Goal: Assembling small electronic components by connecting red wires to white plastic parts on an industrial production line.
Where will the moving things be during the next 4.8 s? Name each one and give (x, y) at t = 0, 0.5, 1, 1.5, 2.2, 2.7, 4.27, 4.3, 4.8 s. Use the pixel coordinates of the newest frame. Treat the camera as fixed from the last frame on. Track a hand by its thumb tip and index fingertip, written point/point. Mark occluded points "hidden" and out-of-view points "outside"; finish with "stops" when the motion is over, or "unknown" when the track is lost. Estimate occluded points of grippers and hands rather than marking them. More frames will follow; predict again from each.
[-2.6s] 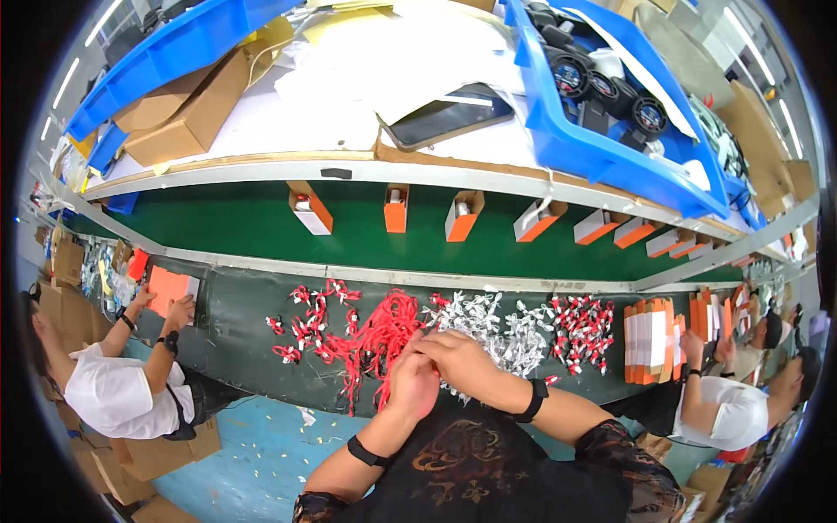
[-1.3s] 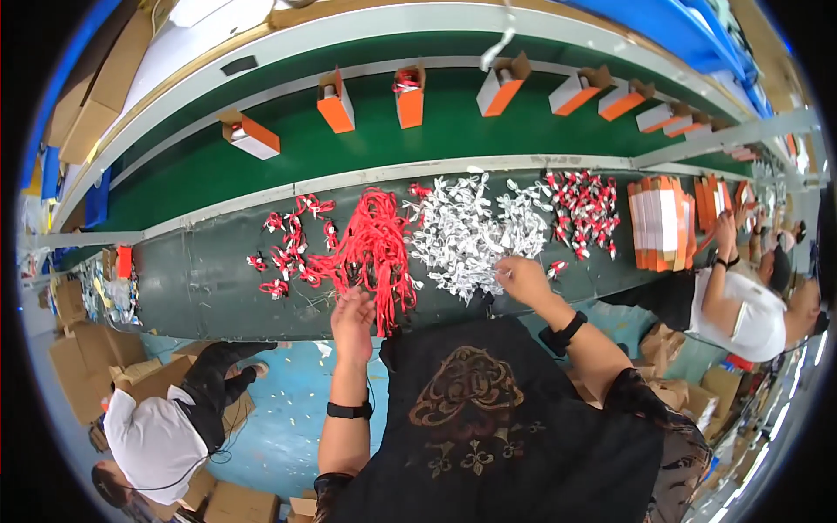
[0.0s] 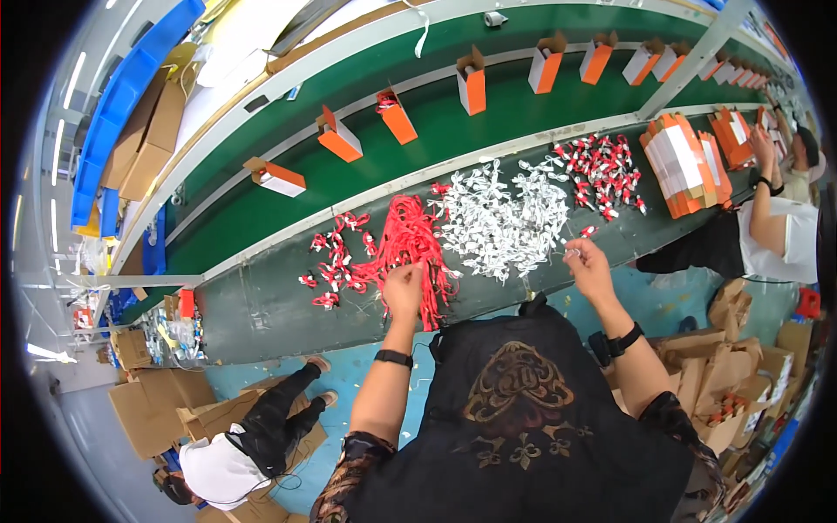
red lanyard: (418, 267) (300, 309) (387, 305) (444, 292) (480, 307) (511, 310) hidden hidden hidden
small coiled white cable: (569, 246) (517, 229) (438, 226) (424, 301) (501, 321) (500, 321) hidden hidden hidden
left hand: (420, 266)/(416, 271) (278, 292)/(292, 282) (342, 317)/(359, 313) (412, 281)/(434, 270) (424, 266)/(428, 259) (466, 279)/(473, 274) (394, 86)/(386, 82) (398, 89)/(390, 86) (352, 154)/(356, 154)
right hand: (567, 253)/(565, 247) (511, 235)/(513, 232) (446, 263)/(440, 232) (450, 307)/(447, 299) (512, 293)/(507, 293) (506, 299)/(500, 305) (519, 230)/(514, 223) (521, 229)/(516, 223) (529, 220)/(526, 215)

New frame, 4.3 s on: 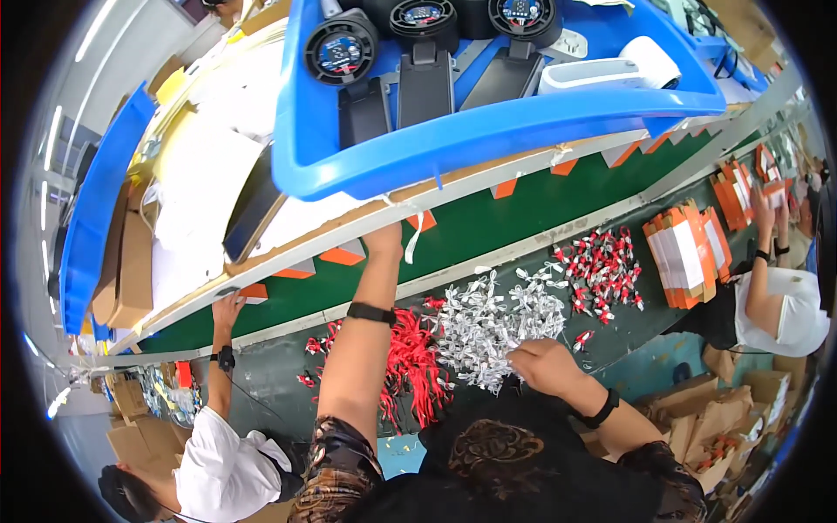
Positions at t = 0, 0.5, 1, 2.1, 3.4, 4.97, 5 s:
red lanyard: hidden hidden (416, 407) (305, 464) (397, 484) (450, 414) (448, 415)
small coiled white cable: hidden hidden hidden (520, 376) (415, 461) hidden hidden
left hand: (388, 201)/(378, 195) (342, 282)/(346, 278) (419, 404)/(417, 402) (282, 434)/(287, 430) (385, 447)/(375, 438) (448, 418)/(453, 414) (444, 415)/(448, 410)
right hand: (516, 367)/(511, 360) (524, 346)/(522, 340) (488, 347)/(489, 340) (525, 360)/(523, 366) (416, 463)/(424, 456) (468, 390)/(458, 386) (470, 395)/(460, 390)

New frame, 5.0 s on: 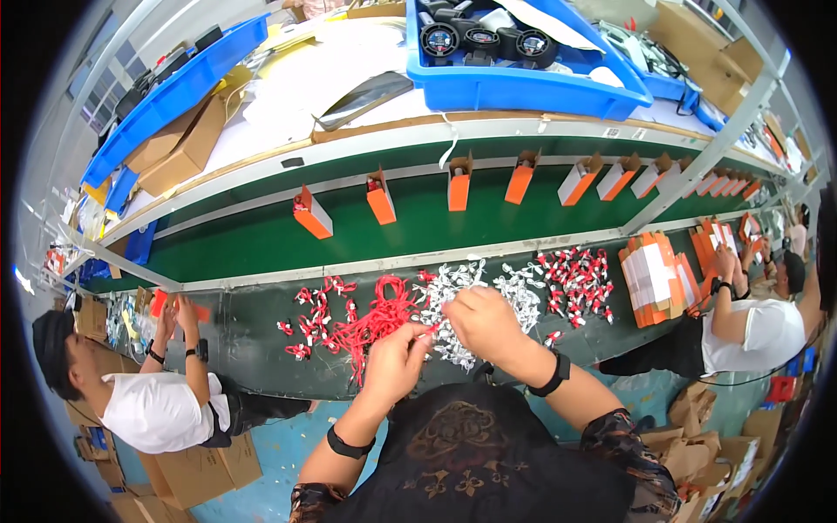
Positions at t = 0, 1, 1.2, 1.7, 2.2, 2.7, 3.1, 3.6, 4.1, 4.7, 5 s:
red lanyard: (434, 327) (403, 230) (402, 222) (399, 203) (397, 185) stops
red lanyard: hidden hidden hidden hidden hidden hidden (336, 331) (295, 342) (327, 359) (433, 348) (437, 369)
left hand: (427, 338)/(431, 337) (395, 233)/(388, 223) (396, 161)/(398, 158) (378, 177)/(388, 173) (358, 378)/(362, 380) (381, 338)/(365, 337) (325, 317)/(329, 319) (253, 356)/(266, 352) (274, 362)/(293, 357) (414, 366)/(425, 373) (397, 385)/(398, 390)
right hand: (454, 320)/(448, 312) (466, 324)/(458, 313) (490, 335)/(484, 326) (503, 325)/(499, 320) (465, 339)/(463, 325) (481, 344)/(480, 335) (507, 365)/(507, 358) (388, 354)/(379, 312) (345, 346)/(331, 352) (459, 282)/(445, 286) (482, 333)/(477, 341)

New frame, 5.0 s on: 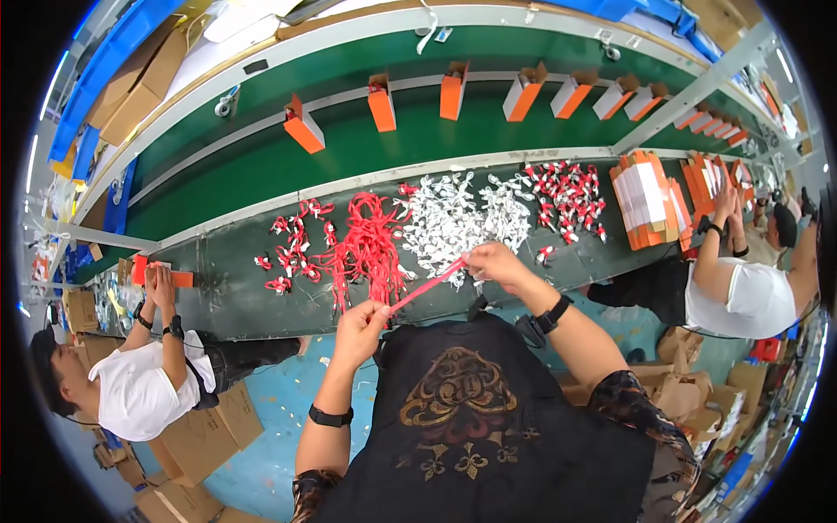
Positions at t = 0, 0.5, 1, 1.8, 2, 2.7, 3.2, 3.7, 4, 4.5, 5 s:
red lanyard: (425, 286) (378, 314) (398, 287) (417, 256) (419, 259) (434, 274) (427, 254) (409, 160) (402, 137) (393, 106) (386, 81)
small coiled white cable: hidden hidden (469, 230) (421, 255) (419, 273) (428, 295) (418, 271) (425, 187) hidden hidden hidden
left hand: (382, 306)/(385, 313) (375, 310)/(372, 317) (396, 283)/(398, 294) (410, 254)/(403, 261) (410, 246)/(404, 254) (419, 257)/(418, 254) (417, 243)/(417, 242) (412, 181)/(421, 175) (397, 97)/(392, 90) (397, 86)/(393, 81) (355, 148)/(358, 151)
right hand: (470, 245)/(466, 254) (472, 249)/(465, 237) (469, 236)/(476, 222) (425, 260)/(420, 251) (423, 275)/(423, 262) (446, 276)/(442, 275) (433, 263)/(435, 253) (435, 192)/(430, 169) (491, 183)/(492, 155) (510, 206)/(508, 183) (481, 245)/(476, 230)

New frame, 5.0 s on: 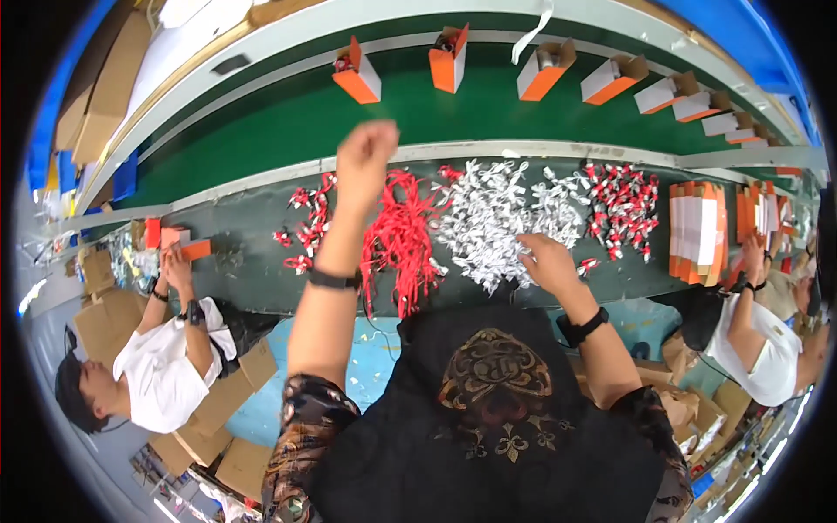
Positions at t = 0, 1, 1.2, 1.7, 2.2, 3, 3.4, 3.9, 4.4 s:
red lanyard: hidden (324, 234) (286, 255) (324, 299) (421, 351) (418, 321) (413, 311) (438, 314) (437, 298)
small coiled white cable: hidden hidden hidden hidden hidden hidden hidden (504, 227) (442, 298)
left hand: (390, 135)/(393, 137) (325, 237)/(328, 247) (270, 297)/(287, 295) (210, 326)/(225, 325) (442, 363)/(431, 343) (425, 325)/(416, 323) (421, 318)/(415, 312) (435, 320)/(430, 313) (441, 318)/(435, 311)
right hand: (523, 257)/(521, 239) (533, 303)/(536, 288) (488, 305)/(491, 277) (421, 353)/(415, 362) (437, 414)/(419, 402) (511, 264)/(517, 253) (511, 251)/(517, 240) (500, 242)/(501, 237) (457, 299)/(451, 286)

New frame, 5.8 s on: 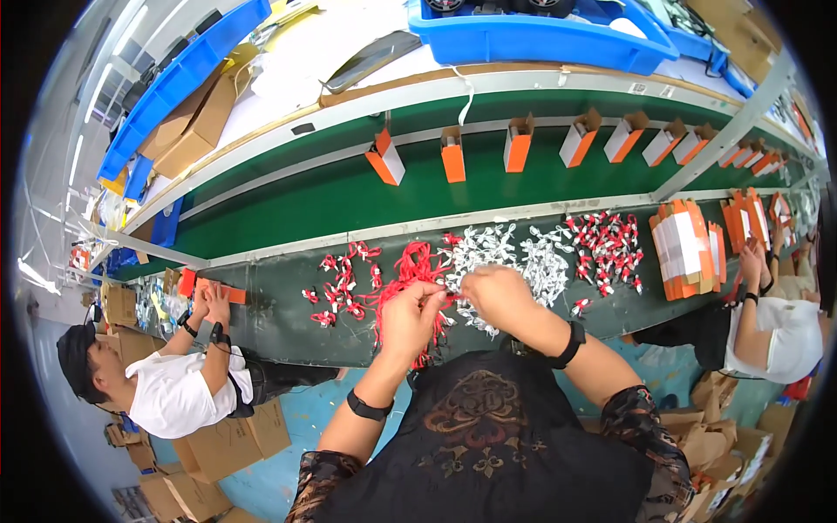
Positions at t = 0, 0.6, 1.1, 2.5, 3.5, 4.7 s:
red lanyard: (451, 298) (431, 201) hidden (412, 157) stops
small coiled white cable: (458, 301) (427, 235) hidden hidden hidden hidden
red lanyard: hidden hidden hidden (414, 282) (267, 325) (483, 354)
left hand: (437, 294)/(435, 286) (432, 231)/(437, 229) (416, 137)/(419, 138) (416, 282)/(412, 280) (188, 304)/(181, 297) (461, 376)/(473, 378)
right hand: (466, 281)/(469, 273) (457, 261)/(445, 246) (515, 265)/(508, 243) (515, 327)/(514, 310) (378, 343)/(355, 316) (508, 336)/(493, 350)

